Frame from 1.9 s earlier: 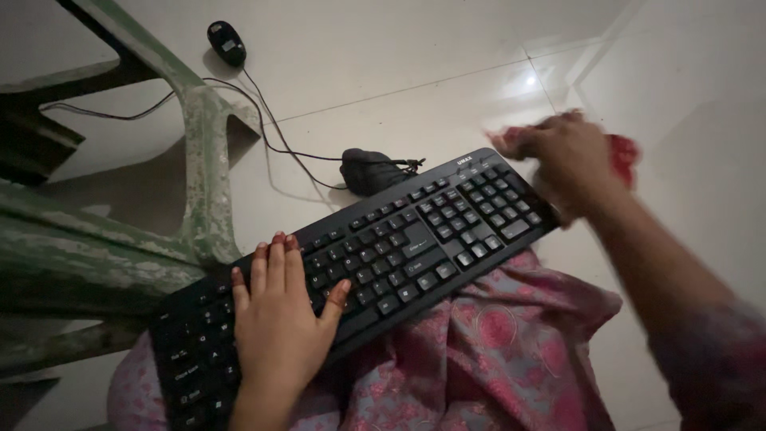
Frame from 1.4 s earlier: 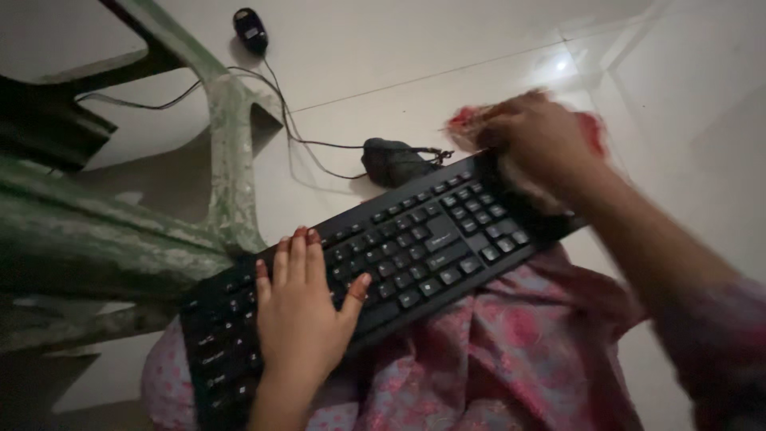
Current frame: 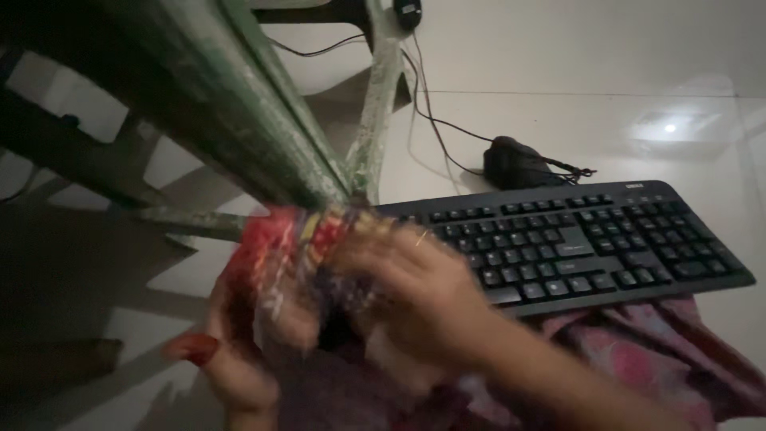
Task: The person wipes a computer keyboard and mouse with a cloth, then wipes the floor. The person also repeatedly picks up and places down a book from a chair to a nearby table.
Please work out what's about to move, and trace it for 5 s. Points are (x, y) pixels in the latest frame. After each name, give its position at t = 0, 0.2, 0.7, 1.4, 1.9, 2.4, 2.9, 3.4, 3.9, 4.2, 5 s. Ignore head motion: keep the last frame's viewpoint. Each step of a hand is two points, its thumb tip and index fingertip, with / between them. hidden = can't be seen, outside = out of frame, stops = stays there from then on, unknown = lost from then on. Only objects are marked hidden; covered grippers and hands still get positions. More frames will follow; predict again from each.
black computer keyboard: (521, 254) (521, 254) (521, 254) (499, 263) (536, 254) (512, 174) outside outside outside outside outside
red patterned cloth: (311, 263) (351, 226) (318, 408) (448, 393) (448, 393) hidden hidden hidden hidden hidden hidden
left hand: (165, 334)/(240, 254) (142, 351)/(228, 260) (163, 346)/(247, 250) (367, 293)/(354, 260) (378, 314)/(362, 270) (492, 199)/(535, 192) unknown
right hand: (370, 302)/(341, 263) (351, 231)/(328, 193) outside (526, 308)/(512, 245) (596, 296)/(580, 248) (611, 230)/(616, 187) outside outside outside outside outside

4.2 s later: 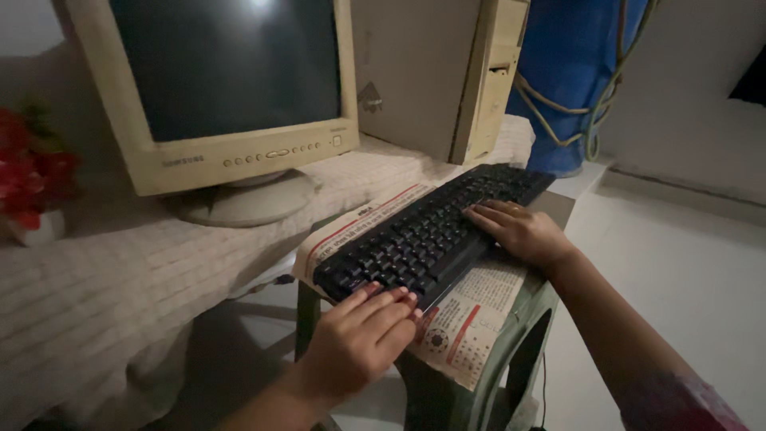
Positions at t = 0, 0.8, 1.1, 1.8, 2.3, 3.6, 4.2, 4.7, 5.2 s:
black computer keyboard: (440, 230) (448, 226) (453, 228) (448, 241) (451, 237) (471, 236) (468, 229) (456, 245) (478, 251)
black wired mouse: (565, 364) (565, 364) (565, 364) (565, 364) (565, 364) (565, 364) (581, 415) (683, 167) (541, 127)
left hand: (412, 327)/(406, 324) (406, 306)/(409, 304) (387, 303)/(402, 301) (447, 343)/(418, 246) (438, 347)/(420, 257) (411, 321)/(412, 266) (404, 323)/(408, 262) (412, 334)/(403, 278) (502, 242)/(528, 133)
right hand: (491, 234)/(469, 208) (515, 223)/(554, 197) (521, 231)/(536, 223) (545, 224)/(548, 226) (556, 213)/(554, 218) outside/(565, 423) (542, 417)/outside (668, 173)/(665, 179) (545, 161)/(570, 97)

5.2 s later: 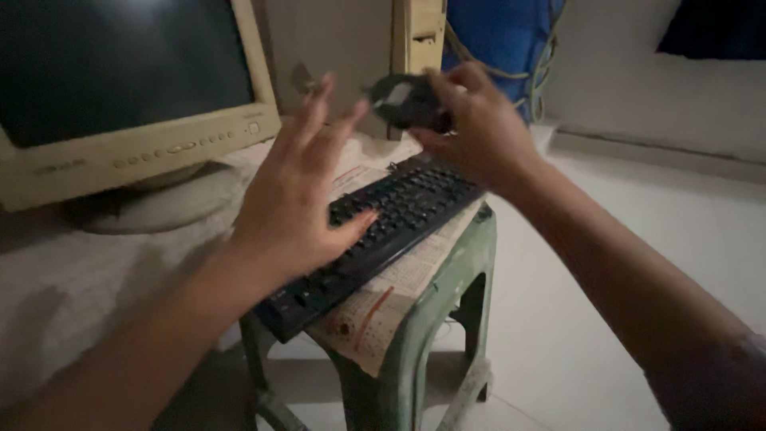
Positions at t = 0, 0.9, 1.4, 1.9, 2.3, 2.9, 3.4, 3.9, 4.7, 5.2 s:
black wired mouse: (409, 102) (437, 180) (434, 182) (451, 181) (448, 181) (457, 178) (444, 170) (430, 43) (612, 7) (623, 60)
left hand: (368, 217)/(357, 110) (402, 211)/(424, 166) (409, 209)/(430, 164) (416, 212)/(439, 166) (418, 209)/(440, 164) (422, 202)/(442, 166) (448, 195)/(453, 173) (481, 94)/(473, 28) (603, 58)/(595, 8) (614, 102)/(599, 53)
right hand: (415, 135)/(429, 70) (483, 287)/(468, 271) (476, 315)/(471, 312) (466, 314)/(470, 312) (461, 317)/(465, 317) (543, 184)/(544, 182) (436, 30)/(453, 11) outside (674, 132)/(679, 146) (707, 198)/(687, 217)

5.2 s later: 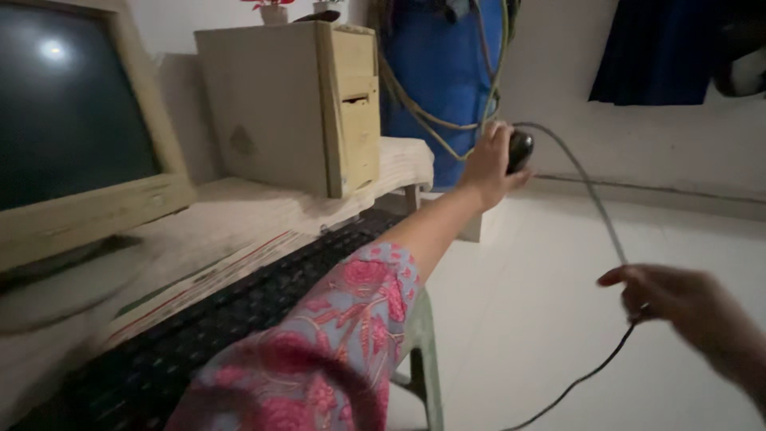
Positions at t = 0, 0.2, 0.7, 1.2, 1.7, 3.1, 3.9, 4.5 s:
black wired mouse: (517, 151) (491, 162) (279, 117) (185, 170) (130, 131) outside outside outside
left hand: (530, 176)/(510, 130) (491, 167)/(503, 139) (284, 118)/(290, 99) (167, 211)/(201, 175) (157, 181)/(158, 146) outside outside (34, 167)/(72, 116)
right hand: (625, 274)/(611, 291) (584, 291)/(578, 305) (554, 283)/(551, 287) (447, 79)/(453, 84) (284, 118)/(307, 119) (178, 154)/(196, 174) (142, 248)/(161, 238) (314, 247)/(309, 219)

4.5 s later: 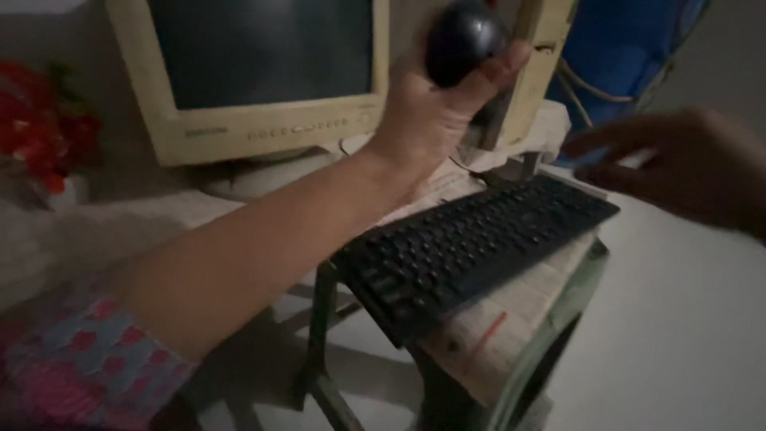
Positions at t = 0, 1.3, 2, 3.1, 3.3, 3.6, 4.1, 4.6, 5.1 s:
black wired mouse: (463, 42) (486, 226) hidden (445, 211) (466, 216) (451, 213) (461, 218) (480, 228) (480, 232)
red patterned cloth: hidden outside (478, 192) (480, 211) (527, 222) (491, 205) (514, 197) (602, 211) (530, 221)
left hand: (513, 69)/(482, 35) (472, 168)/(460, 157) (470, 240)/(451, 208) (467, 239)/(446, 215) (472, 246)/(451, 214) (468, 241)/(454, 216) (468, 244)/(451, 214) (468, 250)/(493, 203) (474, 246)/(483, 204)
right hand: (591, 175)/(577, 152) outside (486, 198)/(481, 173) (487, 217)/(483, 196) (537, 221)/(532, 203) (508, 228)/(511, 198) (504, 243)/(529, 197) (592, 213)/(621, 188) (533, 222)/(545, 187)

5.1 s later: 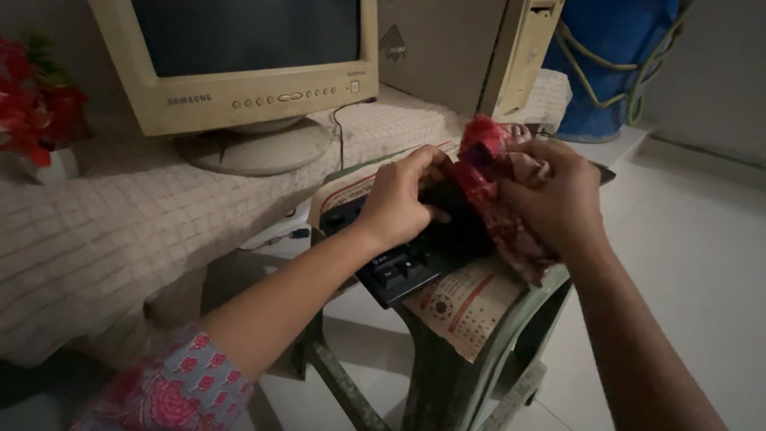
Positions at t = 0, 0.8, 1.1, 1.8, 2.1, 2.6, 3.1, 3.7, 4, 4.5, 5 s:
black wired mouse: (443, 198) (442, 186) (422, 181) (462, 193) (460, 192) (468, 183) (417, 181) (376, 123) (366, 122) (379, 152) (374, 156)
red patterned cloth: (497, 186) (501, 144) (464, 160) (600, 220) (543, 209) (650, 242) (544, 160) (482, 170) (482, 170) (481, 168) (486, 173)
left hand: (442, 213)/(449, 170) (452, 216)/(434, 142) (443, 211)/(426, 125) (444, 222)/(454, 117) (447, 221)/(455, 114) (463, 184)/(447, 128) (406, 145)/(393, 152) (392, 139)/(360, 128) (381, 135)/(340, 120) (395, 161)/(358, 151) (367, 192)/(363, 167)
right hand: (499, 186)/(510, 151) (522, 141)/(525, 111) (454, 191)/(464, 147) (609, 220)/(628, 200) (567, 224)/(568, 202) (666, 243)/(679, 226) (563, 150)/(571, 120) (505, 164)/(507, 145) (500, 166)/(506, 146) (504, 161)/(505, 146) (507, 168)/(507, 148)

